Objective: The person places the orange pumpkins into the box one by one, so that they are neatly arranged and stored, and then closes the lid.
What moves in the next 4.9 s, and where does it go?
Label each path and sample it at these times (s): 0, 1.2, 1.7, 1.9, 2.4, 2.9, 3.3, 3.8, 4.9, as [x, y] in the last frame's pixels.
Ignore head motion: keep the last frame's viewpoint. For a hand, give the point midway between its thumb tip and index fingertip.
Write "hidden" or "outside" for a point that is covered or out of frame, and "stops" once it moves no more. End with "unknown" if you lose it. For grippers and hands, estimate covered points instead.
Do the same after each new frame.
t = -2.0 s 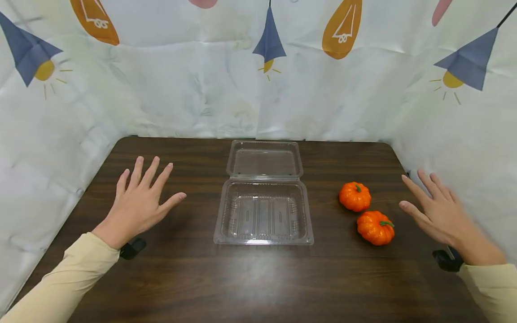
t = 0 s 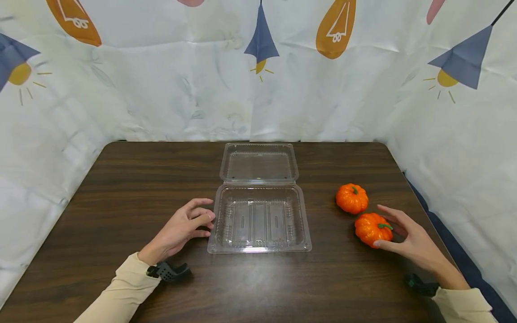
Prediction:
orange toy pumpkin: [373, 230] [372, 219] [352, 197] [337, 191] [305, 184] [276, 188] [256, 195] [246, 205] [244, 222]
right hand: [371, 226] [375, 220] [355, 198] [340, 191] [306, 185] [275, 189] [254, 196] [241, 206] [236, 222]

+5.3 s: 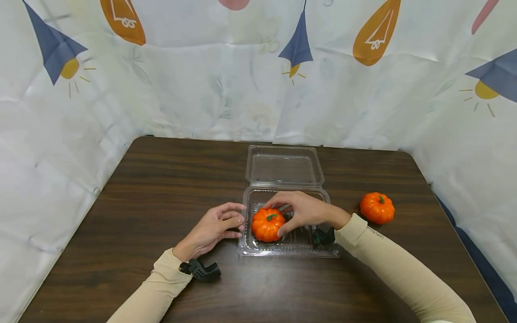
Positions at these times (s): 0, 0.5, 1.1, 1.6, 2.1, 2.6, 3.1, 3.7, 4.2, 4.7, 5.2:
right hand: [261, 224] [267, 219] [292, 204] [321, 192] [351, 183] [373, 182] [383, 186] [390, 194] [390, 200] [386, 203] [382, 207]

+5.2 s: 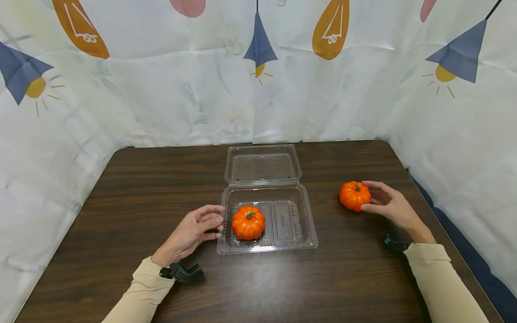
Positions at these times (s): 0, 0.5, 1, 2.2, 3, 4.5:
orange toy pumpkin: [355, 196] [355, 196] [355, 196] [347, 190] [336, 186] [316, 186]
right hand: [358, 196] [357, 196] [358, 195] [351, 189] [342, 185] [326, 185]

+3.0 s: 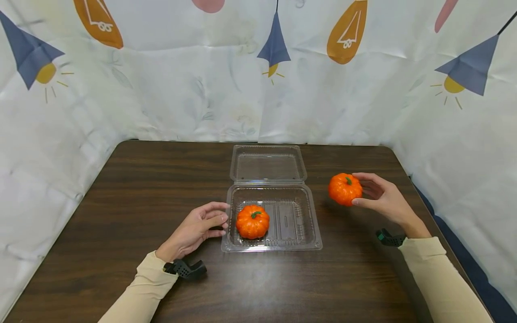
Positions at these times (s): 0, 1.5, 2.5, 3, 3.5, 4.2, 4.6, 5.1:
orange toy pumpkin: [345, 189] [328, 188] [313, 193] [305, 199] [298, 203] [290, 208] [288, 212] [285, 220]
right hand: [348, 188] [332, 188] [316, 194] [307, 199] [298, 203] [287, 208] [284, 213] [280, 220]

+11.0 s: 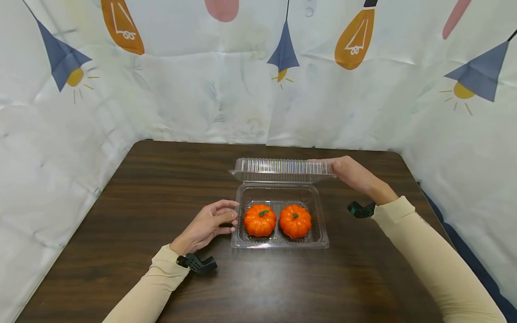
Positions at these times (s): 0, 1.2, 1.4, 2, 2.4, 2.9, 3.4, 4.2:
clear plastic clamshell box's hinged lid: hidden [281, 196] [280, 205] [279, 210] [279, 211] [278, 209] [280, 205] [280, 203]
left hand: [229, 212] [227, 210] [228, 210] [227, 216] [226, 233] [230, 244] [230, 236] [230, 236]

